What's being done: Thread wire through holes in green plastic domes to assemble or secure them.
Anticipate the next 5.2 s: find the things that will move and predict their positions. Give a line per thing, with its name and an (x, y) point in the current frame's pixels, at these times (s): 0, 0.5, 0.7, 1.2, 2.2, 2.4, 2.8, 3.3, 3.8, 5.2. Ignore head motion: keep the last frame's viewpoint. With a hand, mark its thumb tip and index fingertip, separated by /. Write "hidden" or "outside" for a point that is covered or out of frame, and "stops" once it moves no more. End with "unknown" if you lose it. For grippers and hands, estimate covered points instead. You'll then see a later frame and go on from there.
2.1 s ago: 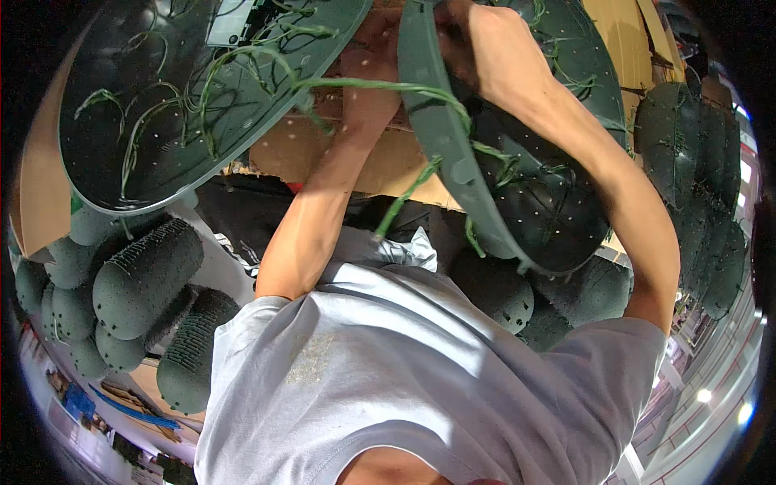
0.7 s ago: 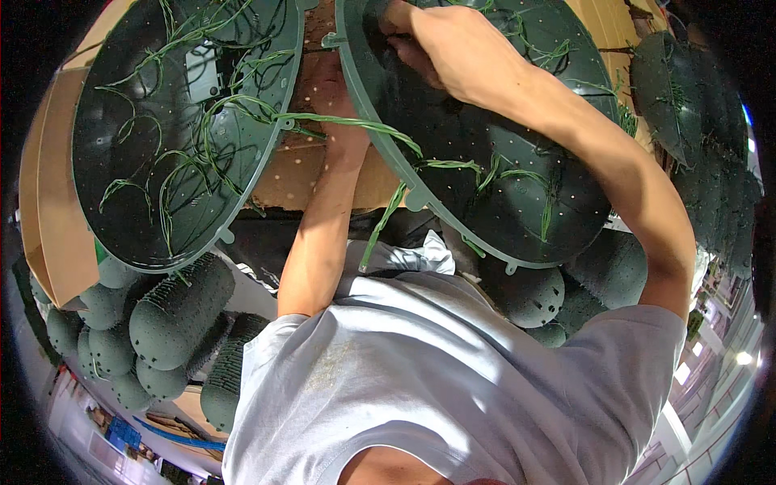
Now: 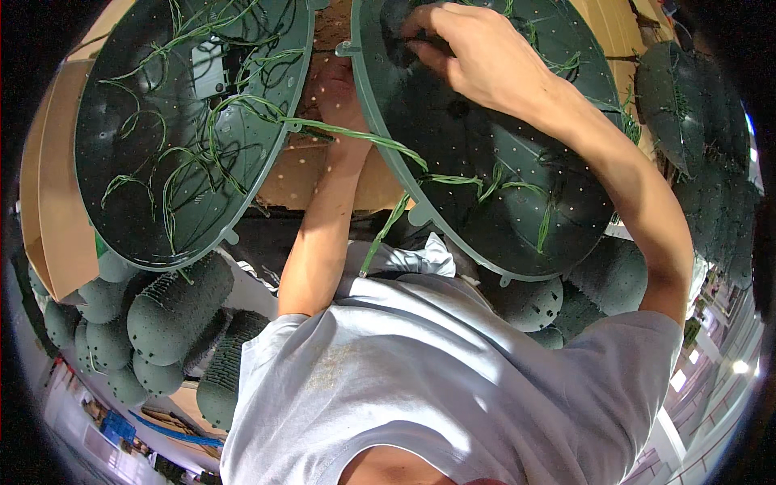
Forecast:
left hand: (371, 59)/(375, 44) (361, 64)/(370, 46) (356, 62)/(365, 46) (385, 65)/(374, 46) (383, 66)/(373, 48) unknown
right hand: (423, 47)/(417, 31) (423, 54)/(419, 40) (424, 51)/(419, 39) (424, 49)/(411, 39) (418, 49)/(404, 38) (422, 48)/(404, 36) (428, 40)/(412, 34) (428, 30)/(421, 30) (424, 32)/(436, 41) (436, 55)/(431, 45)

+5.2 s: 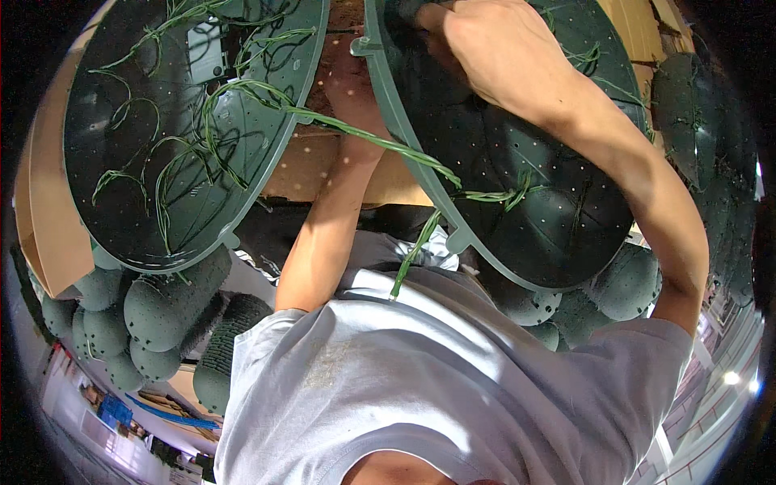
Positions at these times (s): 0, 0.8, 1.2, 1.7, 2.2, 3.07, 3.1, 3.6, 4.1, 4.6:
large green perforated plastic dome: hidden hidden hidden (446, 102) hidden hidden hidden (481, 132) (481, 127) (481, 114)
green twisted wire strand: (582, 58) (603, 54) (595, 89) (595, 89) (574, 102) outside outside outside outside outside
right hand: (458, 44)/(452, 33) (451, 42)/(460, 38) outside (624, 93)/(613, 107) (580, 135)/(563, 100) outside outside (418, 11)/(423, 13) (435, 22)/(439, 27) outside/(460, 9)

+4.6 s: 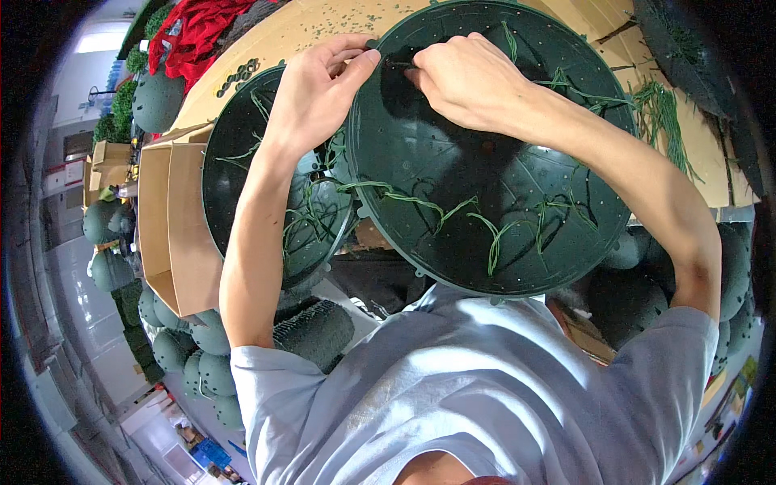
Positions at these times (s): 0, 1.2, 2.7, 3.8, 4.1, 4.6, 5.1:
green twisted wire strand: (410, 65) (401, 68) (394, 64) (399, 72) (398, 68) (393, 65) (390, 64)
left hand: (373, 56)/(363, 44) (374, 63)/(382, 44) (367, 67)/(374, 57) stops
right hand: (417, 76)/(441, 81) (407, 74)/(411, 65) (401, 74)/(399, 66) (400, 69)/(381, 81) (395, 71)/(393, 79) (395, 75)/(410, 71) (402, 79)/(410, 69)

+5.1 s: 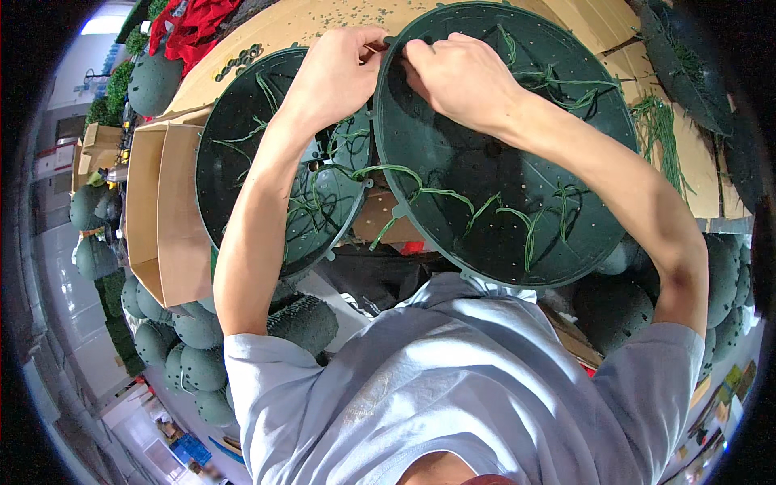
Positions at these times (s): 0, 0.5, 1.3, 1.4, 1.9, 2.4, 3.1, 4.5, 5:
green twisted wire strand: (406, 55) (416, 55) (418, 57) (413, 54) (468, 69) (520, 65) (493, 40) (607, 45) (556, 27)
left hand: (382, 53)/(392, 47) (387, 56)/(388, 47) (388, 55)/(391, 43) (390, 56)/(393, 43) (359, 60)/(378, 44) (362, 61)/(377, 45) (367, 60)/(376, 42) outside outside
right hand: (416, 71)/(424, 62) (421, 68)/(430, 60) (422, 69)/(429, 64) (418, 69)/(424, 64) (517, 38)/(491, 16) (549, 74)/(530, 59) (522, 42)/(508, 31) (680, 124)/(674, 109) (531, 268)/(526, 268)

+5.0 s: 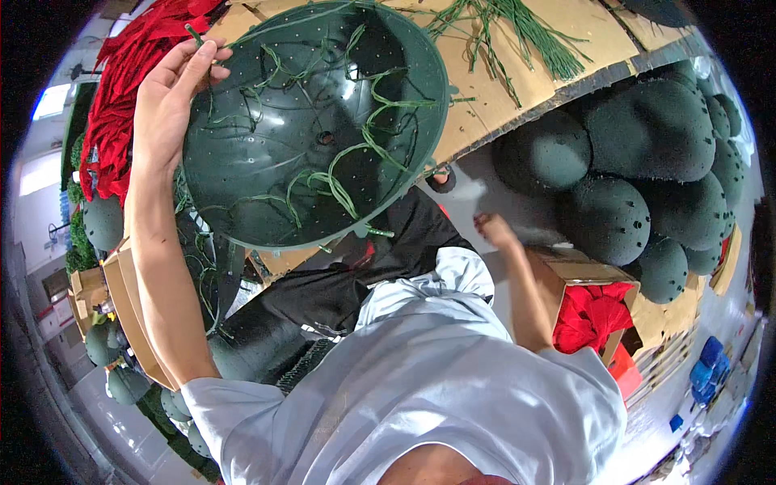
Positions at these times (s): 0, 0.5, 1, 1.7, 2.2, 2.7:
large green perforated plastic dome: (318, 129) (318, 129) (318, 129) (318, 129) (371, 131) (394, 134)
green twisted wire strand: (291, 22) (300, 43) (233, 75) (194, 99) (214, 102) (233, 99)
left hand: (216, 44)/(229, 39) (233, 70)/(240, 57) (204, 96)/(202, 82) (174, 121)/(167, 112) (321, 278)/(315, 256) (326, 238)/(336, 222)
right hand: (491, 224)/(487, 226) (466, 229)/(465, 222) (537, 209)/(530, 209) (196, 104)/(195, 114) (216, 102)/(213, 109) (234, 104)/(239, 103)

